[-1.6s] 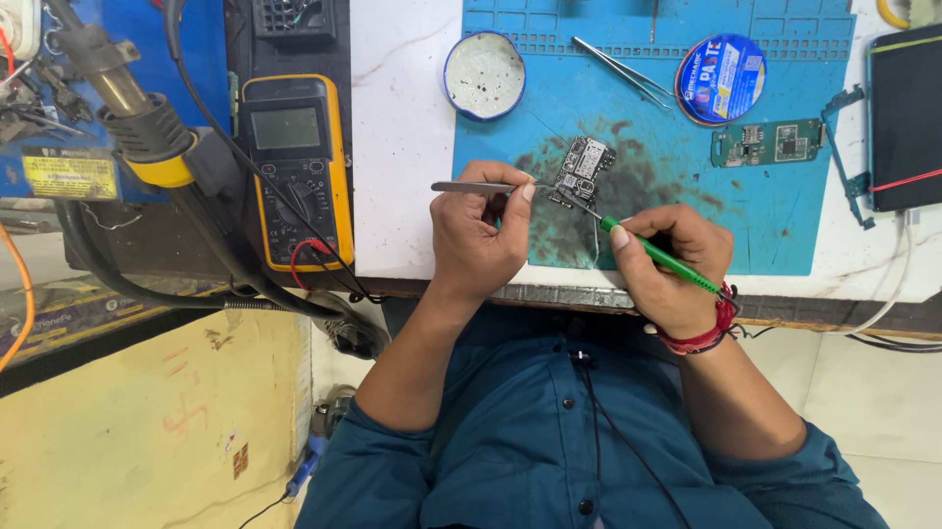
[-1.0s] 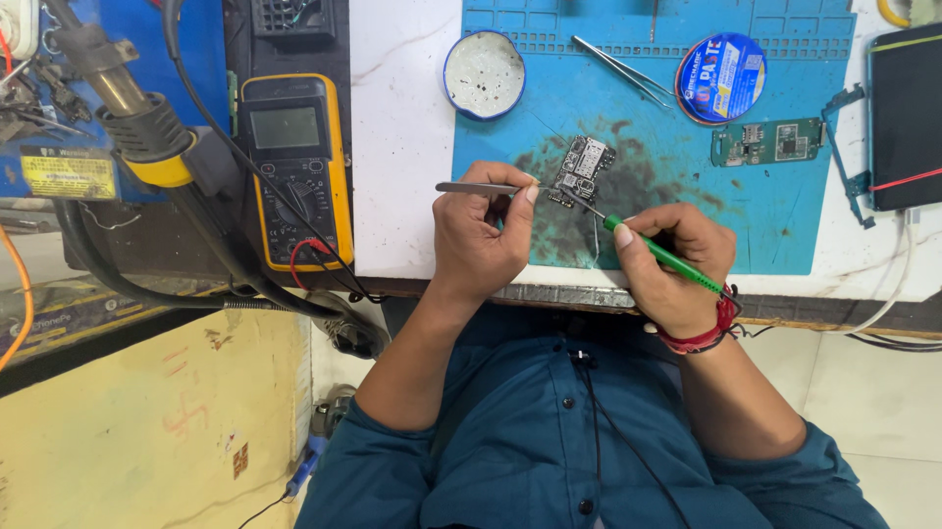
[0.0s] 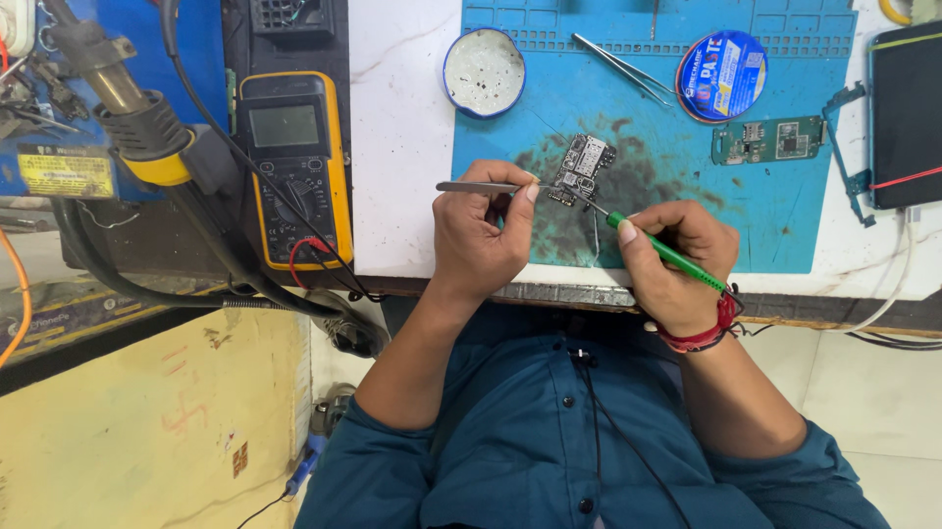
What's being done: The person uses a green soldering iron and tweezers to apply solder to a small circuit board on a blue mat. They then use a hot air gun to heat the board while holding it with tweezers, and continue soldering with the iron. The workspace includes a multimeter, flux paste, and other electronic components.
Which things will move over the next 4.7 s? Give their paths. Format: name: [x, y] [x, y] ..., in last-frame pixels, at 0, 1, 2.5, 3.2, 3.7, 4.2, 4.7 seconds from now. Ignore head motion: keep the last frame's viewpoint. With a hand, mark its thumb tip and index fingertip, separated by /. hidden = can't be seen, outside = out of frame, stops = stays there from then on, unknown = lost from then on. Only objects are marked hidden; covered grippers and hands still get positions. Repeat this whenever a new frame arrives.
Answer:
right hand: [627, 226]/[636, 227] [628, 227]/[637, 228] [622, 227]/[629, 225] [625, 229]/[632, 227] [623, 231]/[630, 229] [625, 232]/[633, 230] [641, 221]/[640, 203]

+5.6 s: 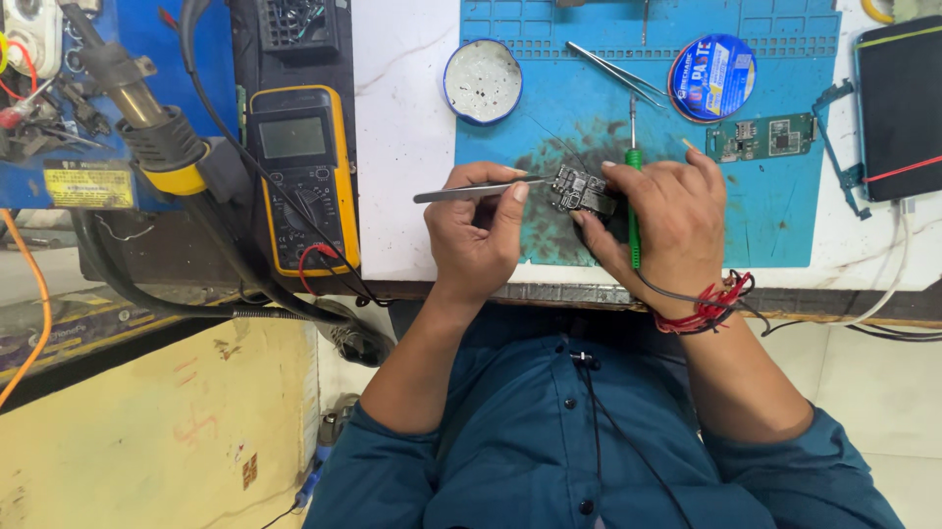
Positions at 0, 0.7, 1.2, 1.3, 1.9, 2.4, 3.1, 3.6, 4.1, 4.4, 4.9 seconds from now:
green soldering iron: [634, 194] [659, 232] [650, 235] [650, 234] [652, 233] [654, 234] [653, 234] [651, 234] [649, 233] stops
dark metal tweezers: [478, 191] [496, 190] stops
right hand: [582, 218]/[606, 168] [637, 219]/[649, 210] [624, 221]/[632, 215] [623, 222]/[632, 216] [625, 219]/[636, 213] [627, 218]/[638, 214] [626, 219]/[634, 214] [625, 218]/[633, 214] [622, 220]/[630, 213] stops

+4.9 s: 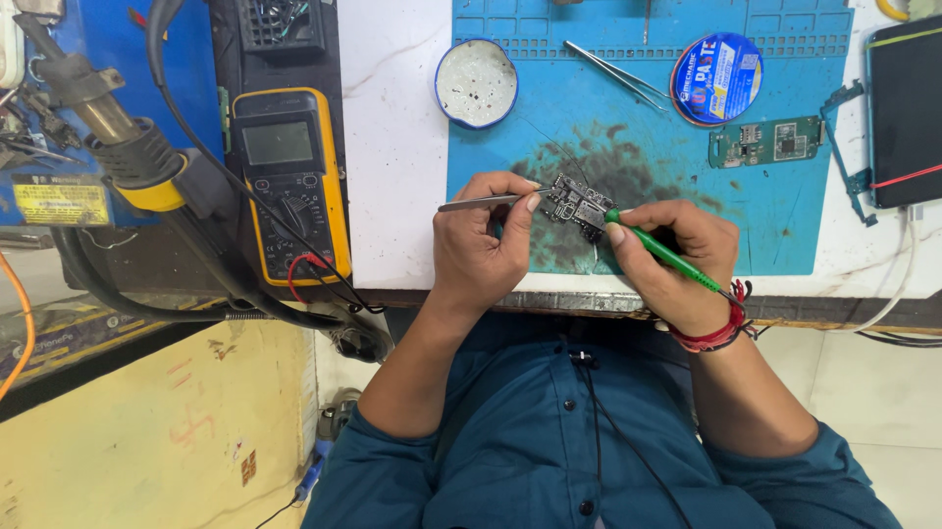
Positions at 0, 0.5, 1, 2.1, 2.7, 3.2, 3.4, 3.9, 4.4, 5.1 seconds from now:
green soldering iron: [645, 238] [642, 238] [643, 241] [644, 243] [659, 245] [647, 199] [653, 201] [634, 261] stops
right hand: [615, 228]/[625, 218] [615, 230]/[624, 219] [618, 229]/[627, 221] [616, 232]/[626, 224] [629, 227]/[637, 216] [611, 215]/[626, 167] [629, 222]/[656, 182] [611, 242]/[624, 244] [605, 245]/[619, 245] [604, 247]/[617, 244]

